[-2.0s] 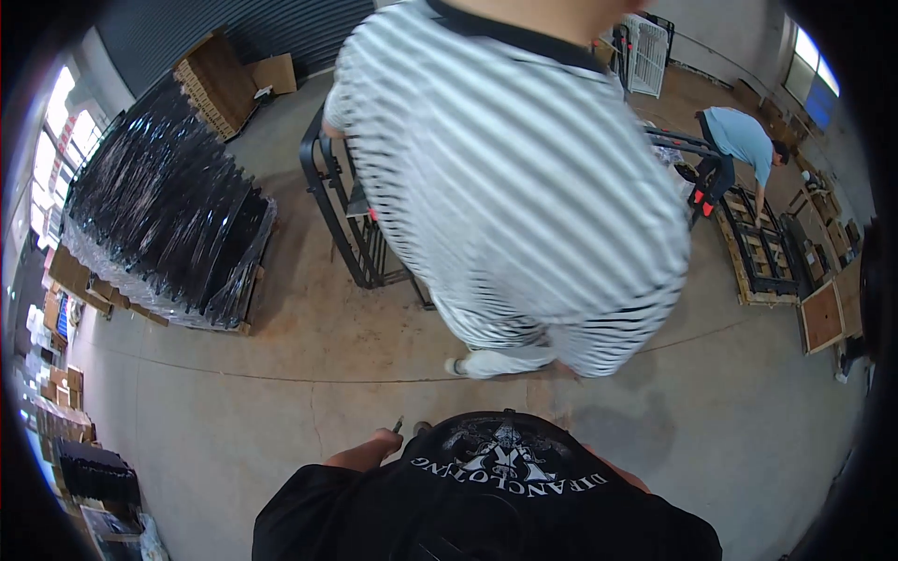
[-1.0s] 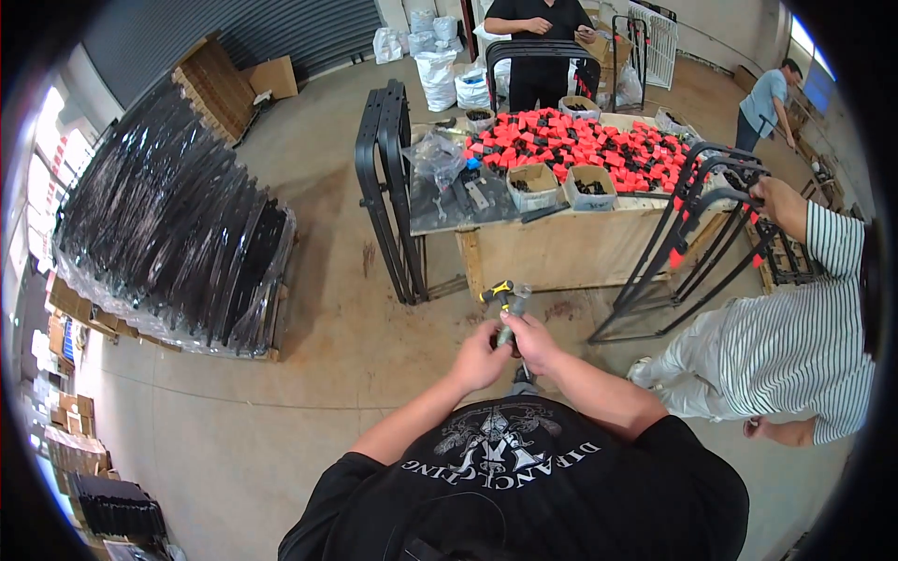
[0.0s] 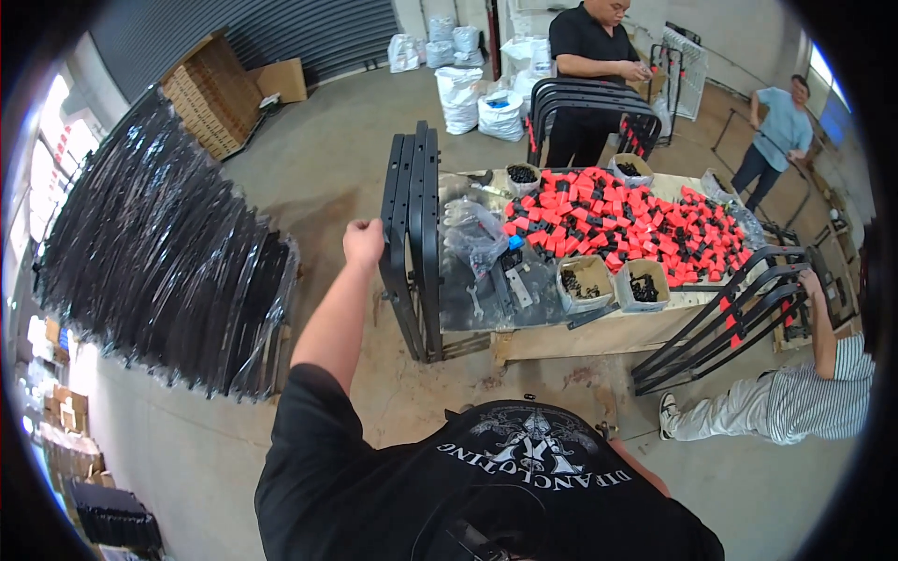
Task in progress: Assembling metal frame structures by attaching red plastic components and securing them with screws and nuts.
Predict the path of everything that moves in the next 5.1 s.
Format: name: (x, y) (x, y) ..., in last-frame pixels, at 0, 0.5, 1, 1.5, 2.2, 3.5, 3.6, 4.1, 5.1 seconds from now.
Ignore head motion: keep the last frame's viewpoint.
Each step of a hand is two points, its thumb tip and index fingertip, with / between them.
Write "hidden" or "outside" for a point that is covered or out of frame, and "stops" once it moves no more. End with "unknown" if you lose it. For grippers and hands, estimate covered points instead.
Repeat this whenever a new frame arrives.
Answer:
black metal U-shaped frame: (391, 196) (377, 188) (323, 271) (479, 355) (499, 384) (621, 326) (614, 317) (597, 280) (566, 278)
yellow and black T-handle tool: hidden hidden hidden (606, 346) (560, 343) (669, 287) (671, 273) (673, 250) hidden
silver ratchet wrench: hidden hidden hidden (614, 359) (575, 356) (683, 304) (683, 290) (685, 264) hidden
left hand: (377, 222)/(373, 228) (377, 194)/(380, 208) (348, 292)/(351, 299) (534, 352)/(532, 354) (534, 411)/(529, 404) (473, 305)/(483, 320) (470, 304)/(480, 319) (482, 268)/(489, 282) (438, 270)/(445, 273)
right hand: (599, 443)/(604, 448) (584, 479)/(589, 486) (609, 451)/(615, 454) (613, 385)/(622, 369) (600, 380)/(603, 350) (696, 333)/(700, 309) (696, 320)/(699, 295) (685, 282)/(689, 260) (665, 293)/(657, 289)

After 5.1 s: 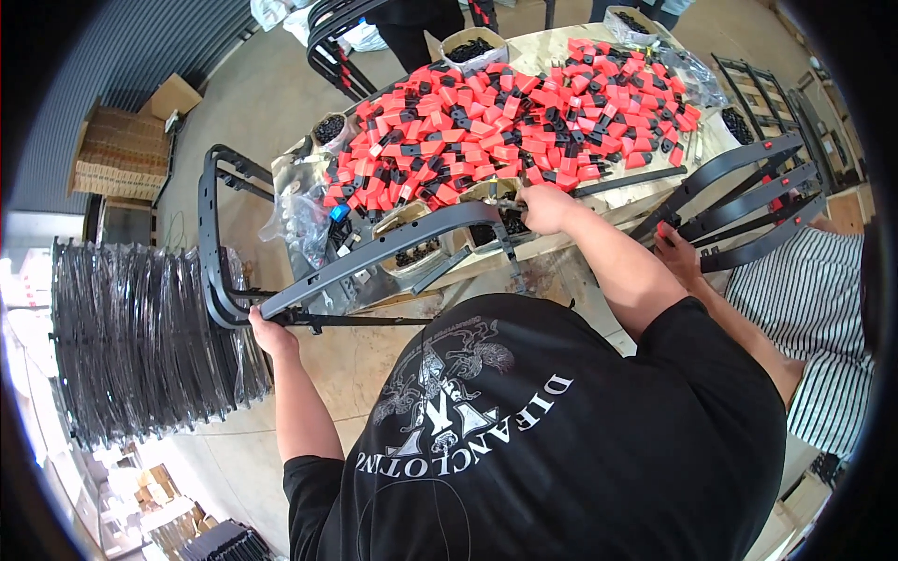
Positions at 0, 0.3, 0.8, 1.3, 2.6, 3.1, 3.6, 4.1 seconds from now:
yellow and black T-handle tool: hidden hidden (541, 207) (462, 303) (377, 248) stops
silver ratchet wrench: hidden hidden (551, 219) (480, 311) (390, 284) stops
left hand: (250, 310)/(263, 303) (250, 310)/(263, 303) (256, 312)/(266, 304) (359, 332)/(357, 331) (383, 379)/(381, 380) (389, 386)/(386, 389) (379, 372)/(375, 375) (388, 357)/(383, 356)
right hand: (529, 216)/(522, 209) (522, 223)/(512, 215) (538, 232)/(548, 216) (484, 329)/(487, 315) (410, 241)/(412, 235) (414, 240)/(419, 233) (402, 235)/(405, 234) (421, 230)/(414, 242)

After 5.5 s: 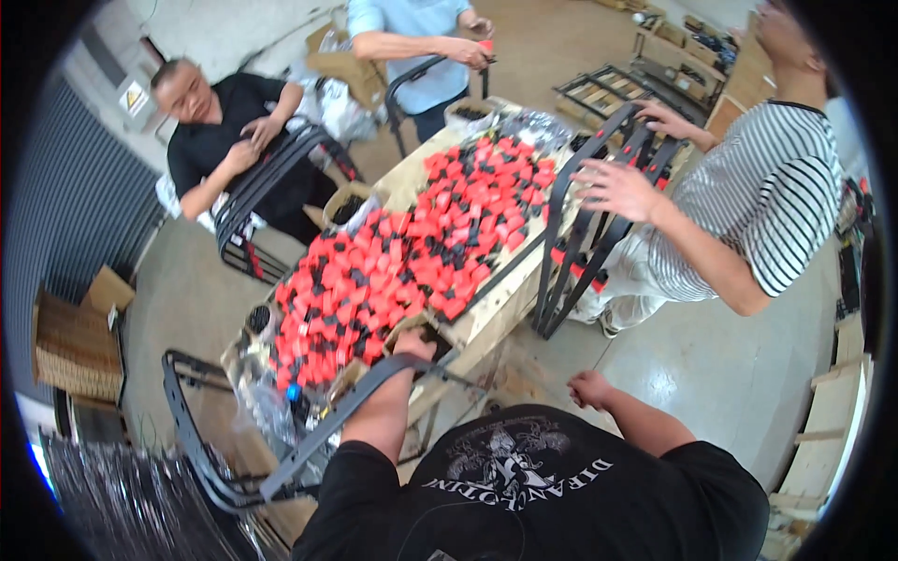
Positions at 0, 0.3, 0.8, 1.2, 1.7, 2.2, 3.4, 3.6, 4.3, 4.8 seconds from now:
handful of black screws and nuts: hidden hidden hidden hidden hidden hidden (479, 450) (498, 439) (574, 415) (565, 414)
red and black plastic latch: hidden hidden hidden hidden hidden hidden hidden hidden (359, 317) (321, 355)
left hand: (432, 340)/(425, 332) (433, 345)/(431, 338) (447, 344)/(436, 328) (444, 345)/(435, 329) (429, 333)/(419, 336) (407, 383)/(403, 390) (387, 457)/(387, 457) (381, 444)/(379, 442) (363, 324)/(351, 316) (331, 355)/(327, 356)
right hand: (571, 385)/(575, 396) (623, 423)/(622, 431) (615, 415)/(612, 422) (617, 425)/(615, 430) (602, 422)/(601, 429) (516, 389)/(515, 395) (469, 437)/(467, 436) (490, 430)/(486, 429) (568, 403)/(560, 401) (561, 400)/(553, 405)

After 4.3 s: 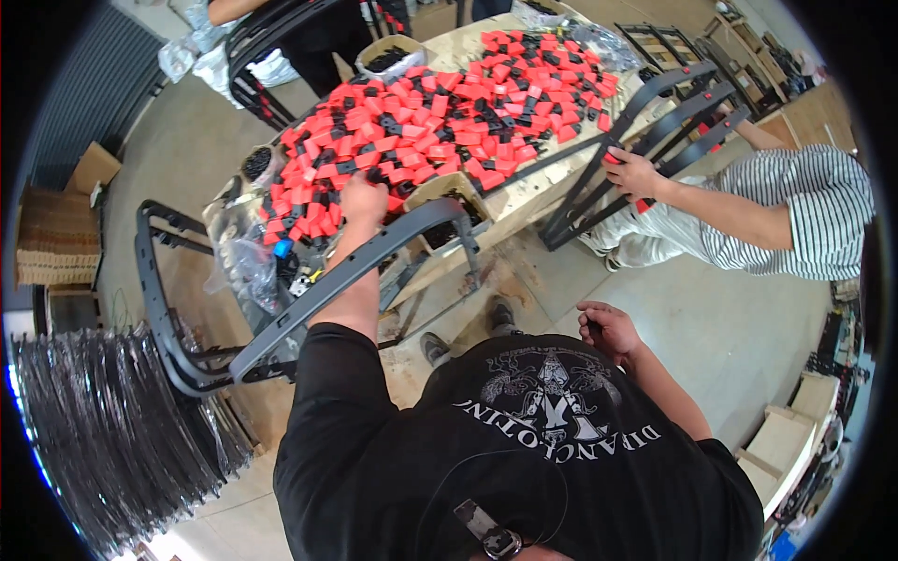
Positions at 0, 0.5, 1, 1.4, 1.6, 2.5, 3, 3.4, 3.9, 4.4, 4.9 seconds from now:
handful of black screws and nuts: (593, 328) (582, 325) (490, 290) (482, 293) (488, 291) (519, 269) (510, 256) (505, 252) stops
red and black plastic latch: (373, 177) (325, 210) (461, 290) (463, 293) (453, 282) (470, 288) (485, 278) (482, 268) (475, 258) stops
black bolt: hidden hidden hidden hidden (475, 286) (498, 258) (488, 249) (481, 239) stops
left hand: (377, 184)/(363, 175) (337, 211)/(331, 213) (480, 305)/(468, 285) (474, 303)/(468, 269) (468, 290)/(457, 263) (474, 275)/(470, 272) (490, 270)/(482, 268) (488, 262)/(483, 258) (484, 266)/(477, 259) stops
right hand: (590, 313)/(581, 309) (582, 308)/(572, 312) (500, 246)/(469, 277) (480, 247)/(451, 276) (477, 272)/(458, 279) (503, 254)/(505, 263) (491, 241)/(498, 250) (484, 234)/(488, 242) stops

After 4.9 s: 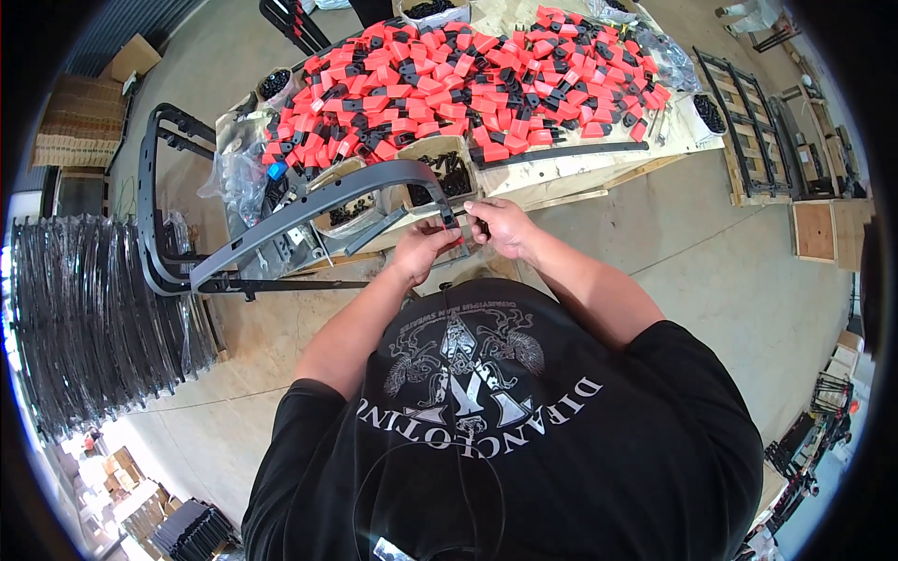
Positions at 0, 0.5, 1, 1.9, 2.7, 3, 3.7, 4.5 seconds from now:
handful of black screws and nuts: (481, 226) (477, 234) (472, 243) (471, 247) hidden hidden hidden hidden
red and black plastic latch: (452, 229) (450, 227) (450, 219) (450, 219) (444, 214) stops
left hand: (455, 231)/(453, 227) (450, 230)/(451, 227) (459, 253)/(456, 237) (449, 245)/(445, 236) (433, 208)/(438, 226) (432, 209)/(436, 231) (432, 211)/(437, 222) (422, 213)/(422, 219)
right hand: (467, 206)/(471, 216) (456, 202)/(461, 228) (482, 187)/(443, 230) (456, 232)/(452, 241) (454, 219)/(464, 213) stops

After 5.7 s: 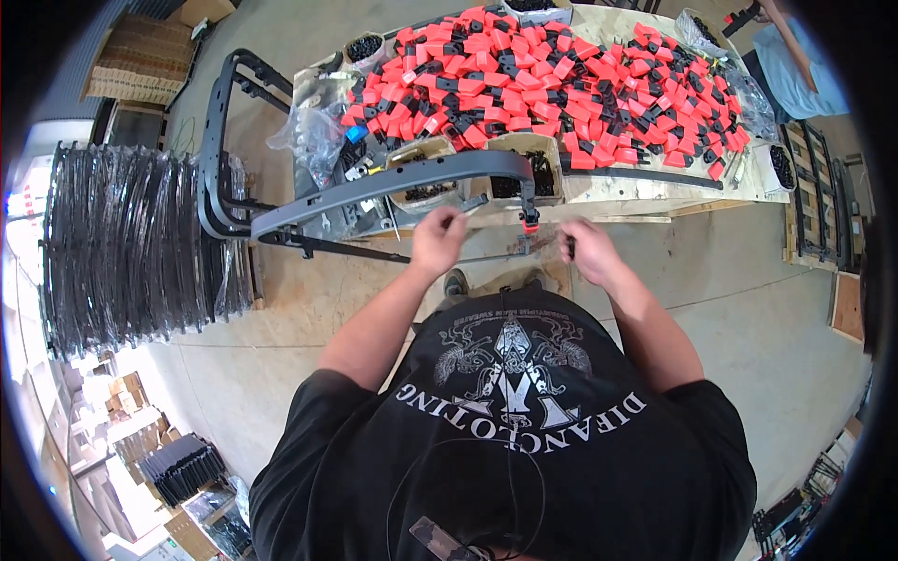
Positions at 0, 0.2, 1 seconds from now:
handful of black screws and nuts: (570, 247) (582, 284) (514, 332)
left hand: (460, 218)/(458, 218) (399, 188)/(393, 183) (383, 146)/(376, 147)
right hand: (563, 226)/(558, 232) (580, 263)/(572, 263) (518, 316)/(514, 315)

